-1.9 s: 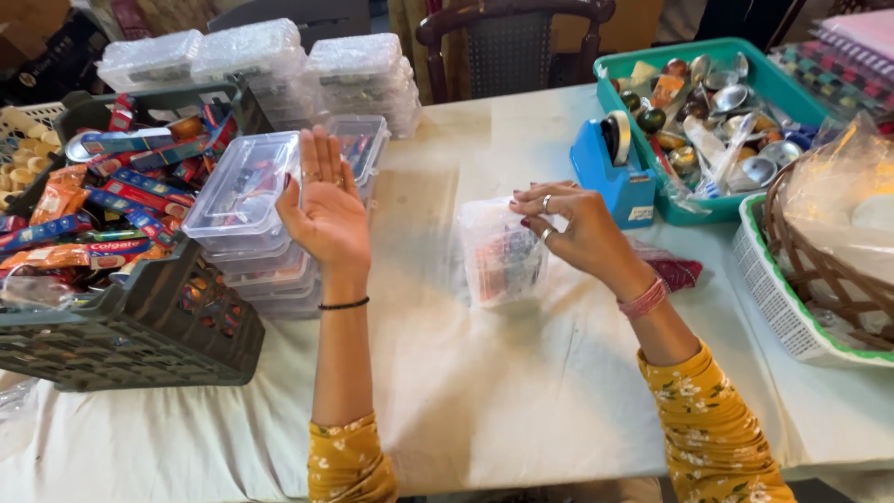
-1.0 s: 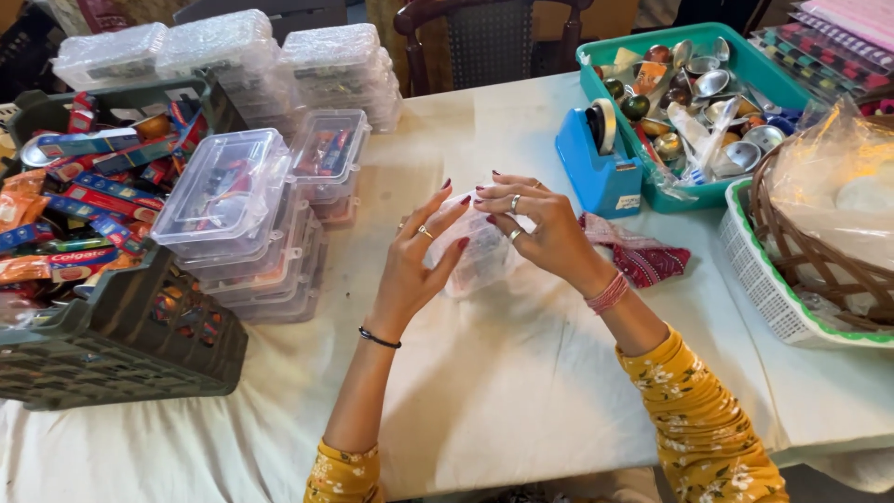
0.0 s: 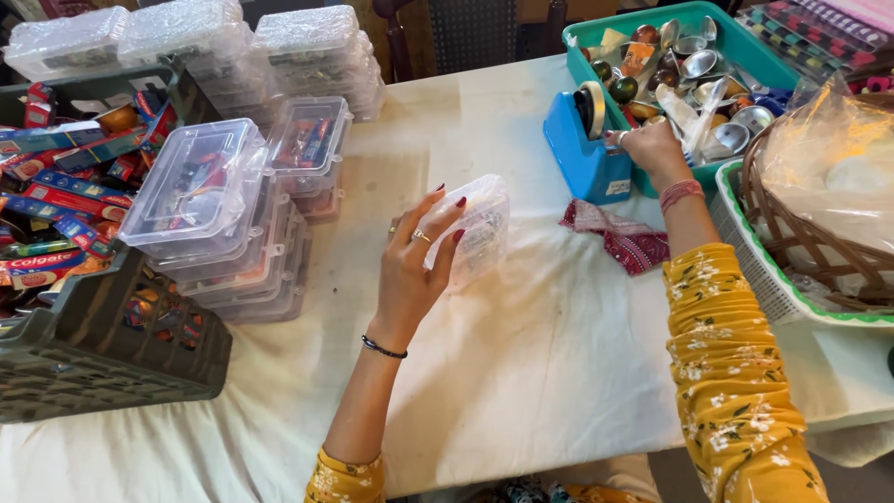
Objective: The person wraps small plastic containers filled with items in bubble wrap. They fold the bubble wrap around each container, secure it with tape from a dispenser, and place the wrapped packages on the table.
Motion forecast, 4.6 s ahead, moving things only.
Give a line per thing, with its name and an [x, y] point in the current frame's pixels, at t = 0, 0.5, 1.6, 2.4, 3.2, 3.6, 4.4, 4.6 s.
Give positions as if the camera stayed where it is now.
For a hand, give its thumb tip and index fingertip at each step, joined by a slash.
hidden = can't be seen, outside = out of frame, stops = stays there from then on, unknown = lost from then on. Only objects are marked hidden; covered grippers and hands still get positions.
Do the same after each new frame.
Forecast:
bubble-wrapped small plastic container: [472, 231] [468, 232] [471, 241] [450, 246] [458, 243] [447, 233] [456, 229] [433, 235]
piece of clear tape: hidden [616, 133] [473, 206] [470, 212] hidden hidden hidden hidden
left hand: [453, 232]/[459, 205] [458, 232]/[463, 203] [466, 234]/[464, 207] [474, 240]/[459, 232] [477, 242]/[462, 233] [463, 238]/[449, 223] [466, 245]/[445, 217] [491, 269]/[515, 263]
right hand: [616, 130]/[615, 138] [636, 132]/[628, 140] [482, 202]/[474, 196] [478, 205]/[485, 194] [497, 225]/[478, 204] [475, 227]/[461, 203] [503, 219]/[510, 182] [491, 219]/[503, 189]

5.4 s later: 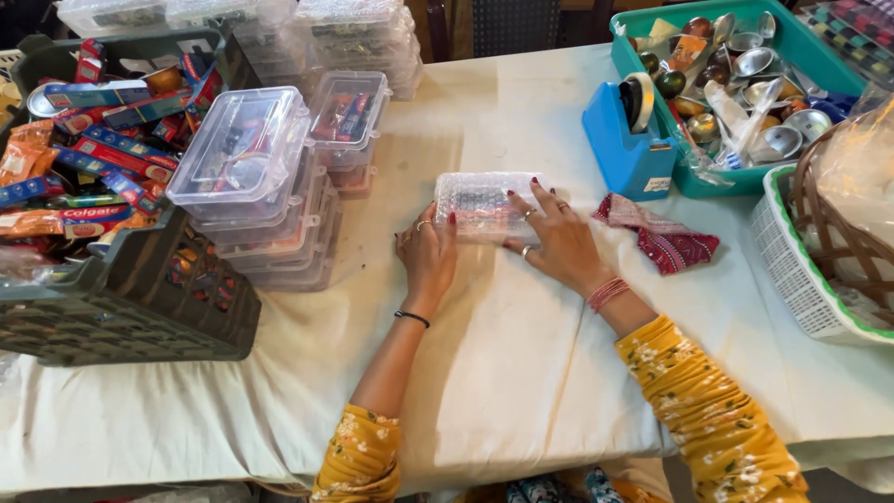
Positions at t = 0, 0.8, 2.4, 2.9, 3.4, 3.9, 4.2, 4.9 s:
bubble-wrapped small plastic container: [487, 205] [484, 96] [475, 89] stops
small clear container with orange and blue packets: [346, 112] [346, 112] [509, 242] [538, 241] [523, 236] stops
sheet of bubble wrap: hidden hidden hidden hidden hidden outside [392, 334] [495, 252]
left hand: [451, 222]/[431, 205] [459, 320]/[446, 279] unknown
right hand: [513, 244]/[510, 193] [510, 125]/[511, 94] [496, 298]/[486, 262] [521, 297]/[517, 260] [467, 163]/[428, 155] [488, 356]/[470, 338] [521, 317]/[482, 282] [559, 241]/[575, 206]

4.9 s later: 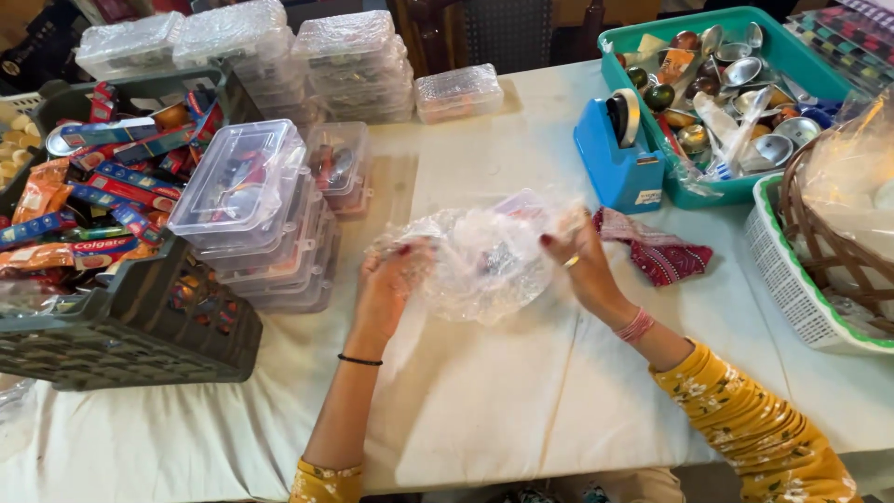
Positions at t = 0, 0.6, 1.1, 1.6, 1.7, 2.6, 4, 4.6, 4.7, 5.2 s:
sheet of bubble wrap: [478, 260] [521, 267] [506, 264] [491, 253] [489, 243] [500, 272] [475, 220] [494, 243] stops
left hand: [399, 251]/[409, 239] [450, 303]/[459, 310] [410, 264]/[423, 269] [384, 239]/[397, 244] [365, 238]/[379, 243] [390, 257]/[402, 255] [437, 267]/[445, 273] [397, 257]/[408, 256] [393, 253]/[412, 255] [414, 245]/[424, 251]
right hand: [540, 247]/[554, 213] [603, 202]/[599, 184] [592, 201]/[606, 195] [597, 200]/[600, 208] [615, 191]/[616, 202] [440, 247]/[437, 221] [558, 213]/[546, 214] [564, 217]/[557, 237] stops

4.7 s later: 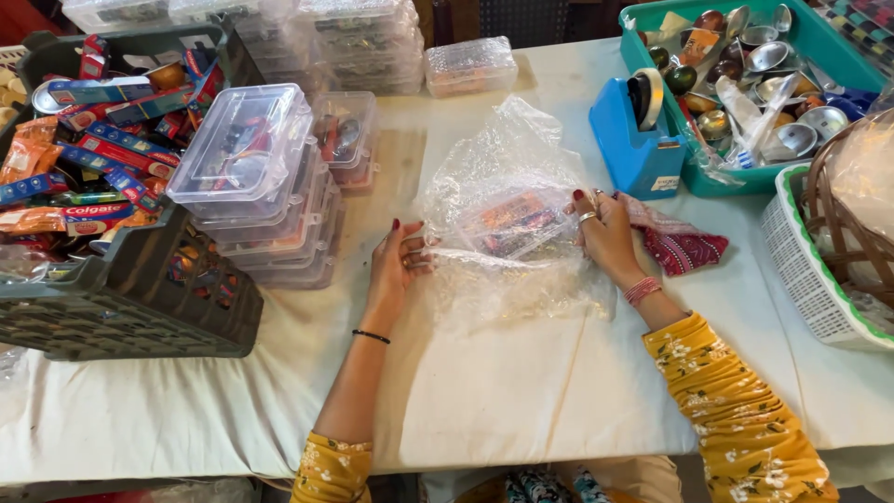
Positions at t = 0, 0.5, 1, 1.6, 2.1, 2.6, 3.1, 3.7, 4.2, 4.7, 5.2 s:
sheet of bubble wrap: [506, 217] [507, 220] [506, 228] [499, 201] [476, 203] [497, 170] [493, 202] [446, 217] [501, 216] [483, 197] [487, 197]
left hand: [399, 225]/[418, 228] [420, 218]/[431, 224] [423, 235]/[441, 239] [418, 239]/[422, 230] [384, 221]/[380, 221] [417, 243]/[376, 195] [456, 261]/[457, 223] [405, 237]/[439, 209] [346, 277]/[390, 271] [361, 249]/[364, 246] [371, 259]/[351, 229]
right hand: [577, 194]/[568, 213] [573, 198]/[573, 215] [579, 193]/[576, 195] [610, 169]/[602, 170] [570, 228]/[584, 187] [608, 185]/[589, 180] [528, 292]/[498, 246] [505, 191]/[486, 185] [750, 164]/[745, 189] [608, 187]/[626, 138] [589, 206]/[612, 118]

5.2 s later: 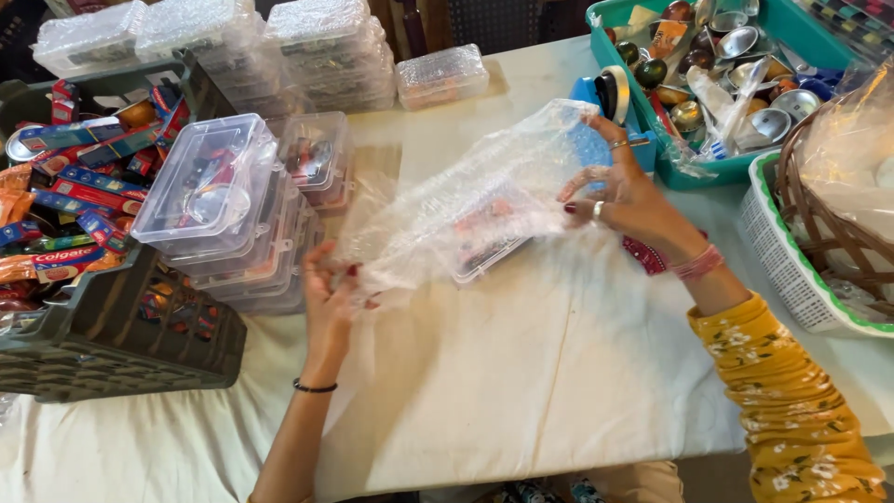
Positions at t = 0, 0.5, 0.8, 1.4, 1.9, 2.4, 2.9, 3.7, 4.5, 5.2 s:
small clear container with orange and blue packets: [485, 231] [485, 231] [485, 231] [485, 231] [515, 228] [637, 147] [476, 250] [482, 257] [487, 230] [492, 235]
sheet of bubble wrap: [468, 207] [450, 262] [448, 258] [417, 246] [397, 260] [414, 263] [442, 298] [461, 275] [495, 274] [506, 281]
left hand: [359, 276]/[336, 247] [333, 338]/[350, 308] [343, 342]/[341, 306] [473, 245]/[459, 238] [468, 263]/[453, 246] [516, 273]/[510, 254] [583, 291]/[576, 274] [471, 366]/[452, 350] [492, 262]/[482, 268] [386, 259]/[380, 266]
right hand: [570, 209]/[585, 119] [570, 230]/[560, 187] [572, 231]/[573, 162] [544, 195]/[561, 141] [534, 263]/[518, 220] [708, 141]/[658, 147] [522, 208]/[505, 207] [516, 246]/[526, 227] [515, 266]/[514, 204] [527, 263]/[512, 205]

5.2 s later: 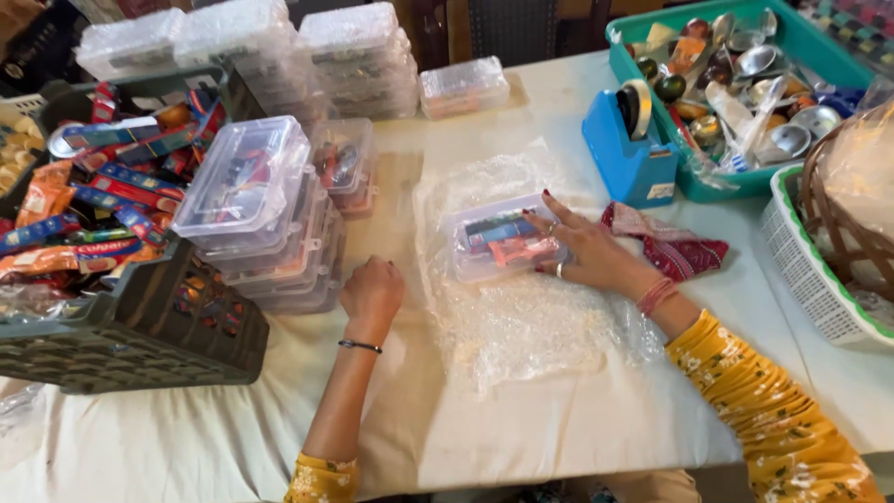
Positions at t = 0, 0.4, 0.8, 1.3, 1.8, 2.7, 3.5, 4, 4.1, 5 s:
small clear container with orange and blue packets: [506, 239] [507, 231] [511, 232] [502, 238] [502, 238] [502, 238] [502, 238] [502, 238] [502, 238] [489, 274]
sheet of bubble wrap: [517, 286] [518, 281] [510, 283] [516, 269] [510, 266] [490, 216] [493, 233] [497, 250] stops
left hand: [398, 262]/[392, 269] [447, 211]/[441, 187] [417, 199]/[394, 177] [433, 213]/[427, 189] [402, 201]/[389, 170] [679, 457]/[713, 453] [461, 233]/[449, 223] [445, 242]/[439, 232] [430, 234]/[427, 228] [516, 277]/[508, 235]
right hand: [538, 269]/[524, 211] [541, 268]/[528, 212] [539, 270]/[528, 213] [460, 387]/[418, 327] [435, 348]/[427, 337] [515, 137]/[513, 146] [542, 215]/[548, 220] [556, 231]/[569, 234] [556, 233]/[569, 234] [551, 192]/[556, 179]

